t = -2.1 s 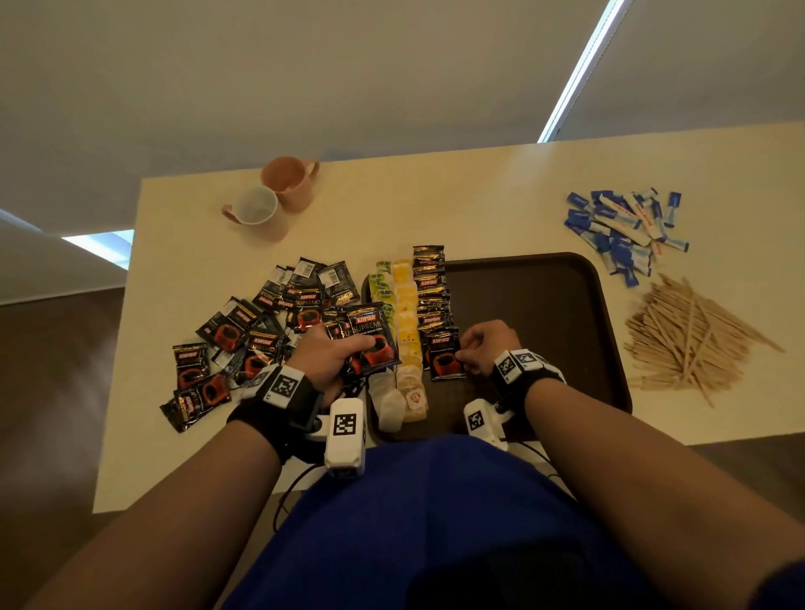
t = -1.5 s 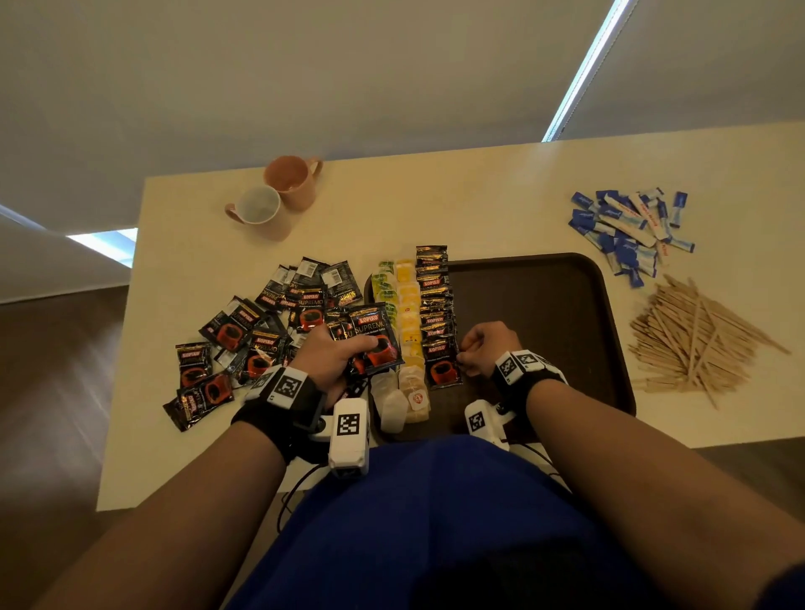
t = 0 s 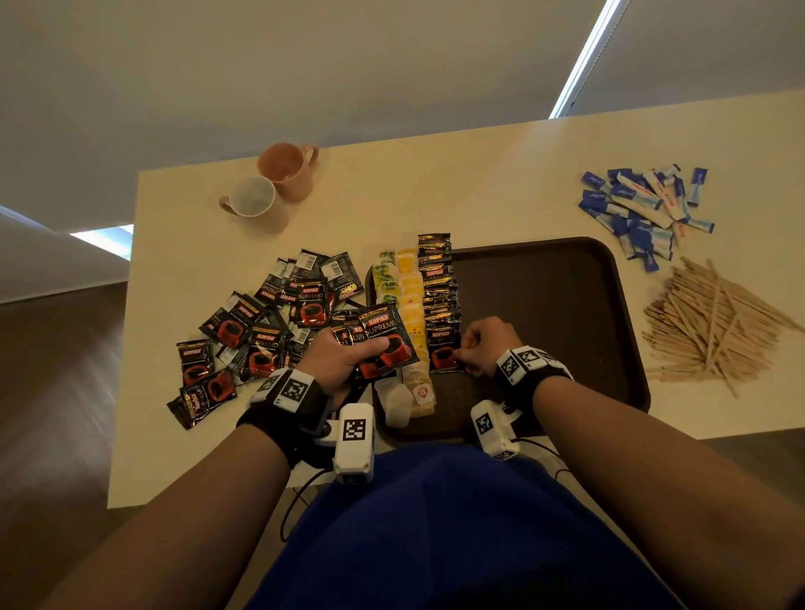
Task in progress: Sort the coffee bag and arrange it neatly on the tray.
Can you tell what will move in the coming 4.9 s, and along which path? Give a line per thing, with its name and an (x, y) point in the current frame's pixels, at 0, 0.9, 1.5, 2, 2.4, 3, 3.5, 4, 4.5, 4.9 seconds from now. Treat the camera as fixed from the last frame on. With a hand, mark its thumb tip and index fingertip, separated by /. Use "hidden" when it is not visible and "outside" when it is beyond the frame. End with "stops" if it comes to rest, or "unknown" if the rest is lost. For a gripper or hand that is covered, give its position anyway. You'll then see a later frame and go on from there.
black and red coffee sachet: (444, 352) (452, 370) hidden hidden hidden hidden hidden hidden hidden hidden
black and red coffee sachet: (389, 336) (409, 336) (461, 379) (448, 361) (447, 363) (446, 357) (444, 360) (449, 379) (449, 379) hidden
black and red coffee sachet: hidden (381, 350) (386, 353) (383, 354) (383, 354) (385, 354) (384, 352) (395, 348) (425, 342) (460, 387)
black and red coffee sachet: hidden hidden hidden hidden hidden hidden hidden (363, 346) (393, 347) (382, 349)
left hand: (385, 344)/(374, 325) (409, 341)/(397, 331) (392, 354)/(391, 341) (386, 353)/(388, 341) (387, 355)/(383, 343) (388, 355)/(379, 342) (389, 354)/(381, 341) (403, 347)/(387, 339) (405, 347)/(405, 333) (388, 351)/(392, 330)
right hand: (457, 352)/(462, 351) (422, 324)/(425, 330) (469, 377)/(477, 374) (454, 356)/(464, 356) (452, 355)/(464, 356) (458, 346)/(463, 344) (453, 349)/(459, 347) (462, 329)/(471, 334) (434, 340)/(438, 339) (469, 385)/(473, 380)

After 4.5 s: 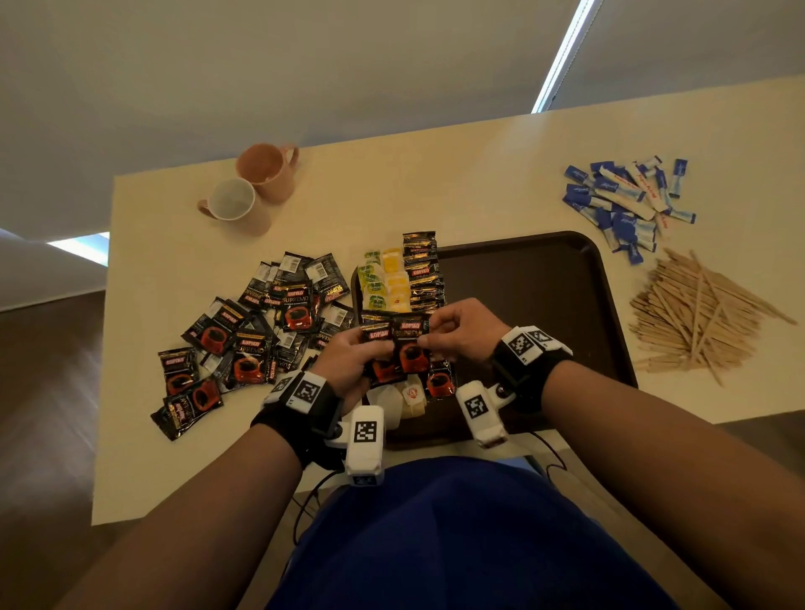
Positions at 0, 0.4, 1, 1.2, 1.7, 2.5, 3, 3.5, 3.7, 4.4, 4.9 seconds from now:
black and red coffee sachet: (411, 343) (449, 387) (436, 359) (435, 361) (436, 367) (440, 379) (440, 379) (440, 379) (440, 379) hidden hidden
black and red coffee sachet: (380, 348) (369, 352) (365, 355) (365, 356) (365, 356) (366, 353) (393, 345) (406, 339) (405, 337) (447, 383) (436, 375)
left hand: (392, 348)/(392, 334) (375, 353)/(379, 332) (372, 354)/(375, 334) (371, 356)/(373, 337) (371, 356)/(375, 334) (372, 352)/(377, 334) (398, 344)/(395, 326) (394, 354)/(400, 325) (383, 353)/(397, 323) (370, 358)/(378, 332) (373, 361)/(380, 335)
right hand: (421, 340)/(425, 339) (458, 384)/(463, 379) (444, 353)/(456, 351) (441, 351)/(456, 353) (442, 358)/(451, 355) (448, 356)/(456, 352) (405, 347)/(414, 345) (416, 343)/(422, 339) (415, 338)/(418, 341) (458, 385)/(463, 380) (446, 376)/(458, 371)

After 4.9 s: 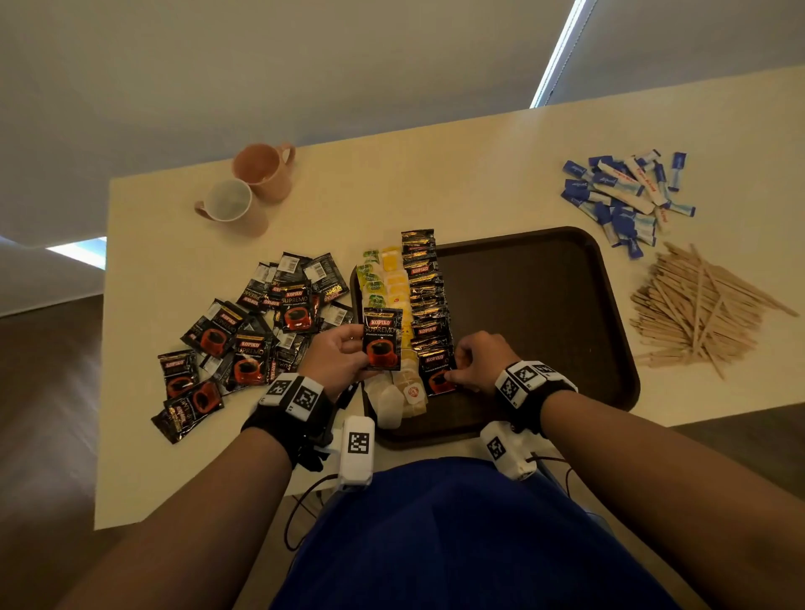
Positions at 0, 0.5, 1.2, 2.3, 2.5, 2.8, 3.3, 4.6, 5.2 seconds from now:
black and red coffee sachet: (381, 338) (390, 347) (448, 381) (441, 387) stops
black and red coffee sachet: hidden hidden hidden hidden hidden hidden hidden (273, 329) (331, 308)
black and red coffee sachet: (249, 361) (249, 361) (249, 361) (249, 361) (249, 361) (249, 361) (254, 354) (253, 344) (308, 315)
left hand: (373, 361)/(379, 335) (380, 361)/(383, 342) (402, 365)/(403, 350) (379, 370)/(382, 361) (377, 369)/(380, 360) (328, 361)/(329, 352) (274, 364)/(234, 342) (268, 349)/(271, 340) (340, 323)/(334, 303)
right hand: (447, 374)/(459, 369) (448, 375)/(458, 367) (463, 381)/(465, 377) (452, 387)/(463, 389) (449, 384)/(459, 386) (452, 358)/(466, 369) (342, 354)/(368, 368) (298, 343)/(306, 333) (377, 311)/(353, 302)

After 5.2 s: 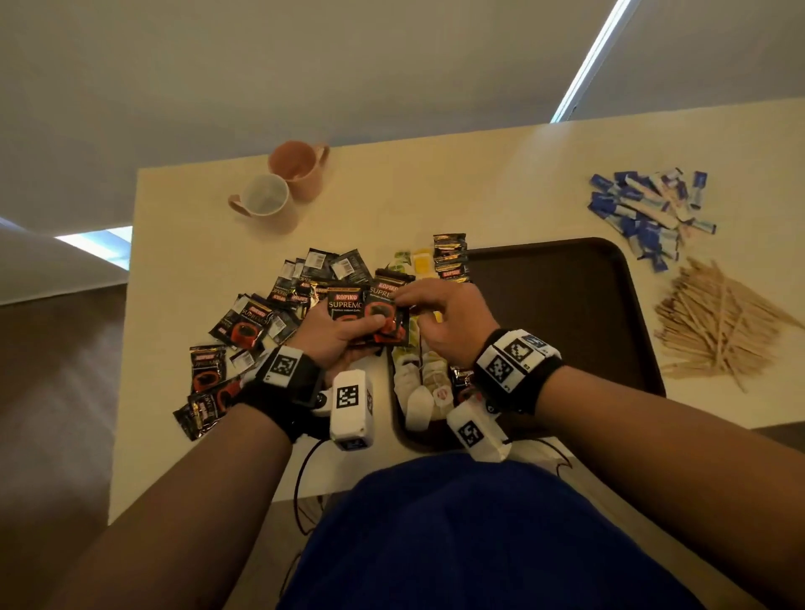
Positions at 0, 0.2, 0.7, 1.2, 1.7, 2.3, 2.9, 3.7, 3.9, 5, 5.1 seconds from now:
black and red coffee sachet: (391, 302) (417, 296) (480, 308) (488, 401) (483, 409) (488, 415) (488, 415) hidden hidden hidden hidden
black and red coffee sachet: hidden hidden (425, 316) (416, 331) (411, 342) (419, 342) (478, 386) (475, 418) stops
black and red coffee sachet: (347, 312) (367, 303) (391, 305) (381, 321) (377, 332) (386, 332) (398, 329) (389, 330) (394, 330) hidden hidden
bunch of black coffee sachets: hidden hidden hidden hidden hidden (219, 391) (219, 391) (219, 391) (219, 391) (231, 377) (232, 375)
left hand: (380, 321)/(370, 302) (403, 318)/(388, 296) (421, 313)/(408, 298) (410, 331)/(398, 313) (405, 343)/(398, 324) (412, 342)/(404, 329) (414, 326)/(420, 321) (392, 333)/(404, 322) (400, 334)/(407, 316) (250, 406)/(205, 354) (255, 403)/(206, 353)
right hand: (420, 310)/(395, 300) (412, 292)/(435, 267) (464, 302)/(467, 289) (481, 392)/(480, 379) (480, 396)/(492, 393) (492, 357)/(509, 375) (492, 380)/(494, 380) (486, 365)/(506, 377) (439, 327)/(449, 342) (297, 353)/(306, 331) (300, 354)/(307, 330)

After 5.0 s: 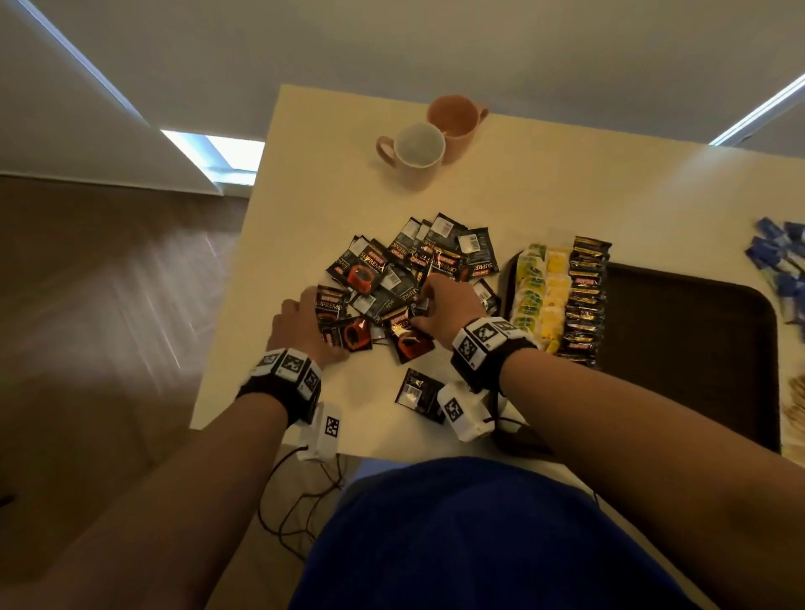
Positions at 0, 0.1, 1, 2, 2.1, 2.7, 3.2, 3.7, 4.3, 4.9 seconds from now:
bunch of black coffee sachets: (340, 322) (342, 321) (345, 291) (391, 289) (392, 290) (380, 264) (370, 288) (372, 289) (377, 282) (372, 270)
small stack of black coffee sachets: (409, 333) (411, 332) (430, 302) (424, 293) (422, 295) hidden hidden hidden hidden hidden
few black and red coffee sachets: hidden hidden hidden hidden hidden (450, 234) (422, 236) (424, 260) (429, 242) (425, 224)
left hand: (345, 355)/(312, 291) (350, 354)/(314, 291) (364, 299)/(362, 303) (397, 288)/(392, 281) (401, 292)/(385, 274) (405, 263)/(410, 245) (387, 277)/(396, 273) (387, 275)/(394, 273) (397, 277)/(397, 271) (393, 270)/(393, 281)
right hand: (411, 318)/(422, 298) (413, 320)/(423, 297) (431, 295)/(421, 282) (404, 291)/(427, 278) (397, 291)/(421, 281) (396, 286)/(388, 286) (446, 268)/(411, 236) (434, 254)/(414, 235) (437, 236)/(429, 216) (428, 239)/(435, 222)

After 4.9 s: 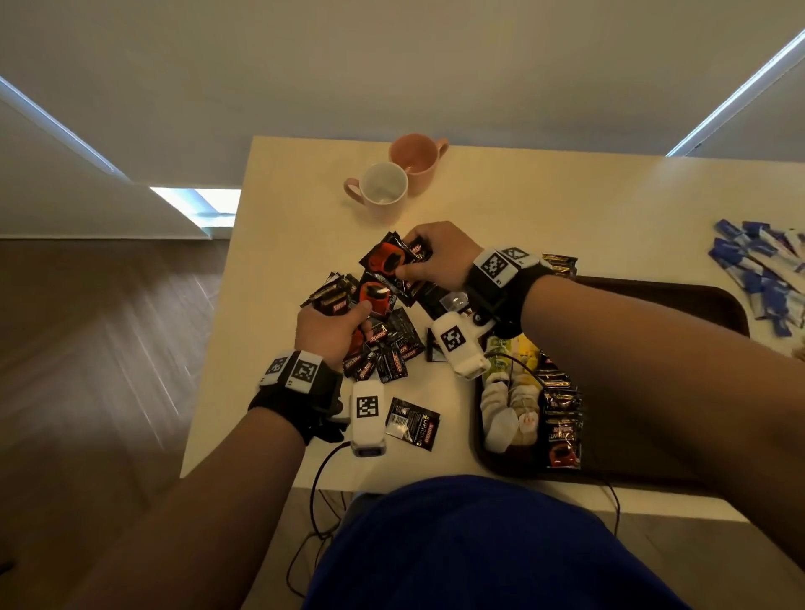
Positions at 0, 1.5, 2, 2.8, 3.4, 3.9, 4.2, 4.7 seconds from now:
bunch of black coffee sachets: (342, 308) (311, 306) (313, 304) (364, 340) (362, 316) (349, 317) (349, 318) (347, 326)
black and red coffee sachet: hidden (409, 278) (397, 263) hidden hidden hidden hidden hidden
left hand: (366, 304)/(367, 315) (334, 294)/(321, 296) (332, 293)/(320, 292) (388, 297)/(396, 317) (385, 315)/(385, 305) (369, 317)/(377, 307) (370, 309)/(380, 304) (365, 312)/(371, 308)
right hand: (396, 272)/(402, 255) (416, 281)/(405, 282) (411, 275)/(411, 258) (381, 325)/(372, 303) (368, 364)/(342, 250) (404, 318)/(388, 237) (430, 325)/(419, 281) (427, 304)/(397, 269)

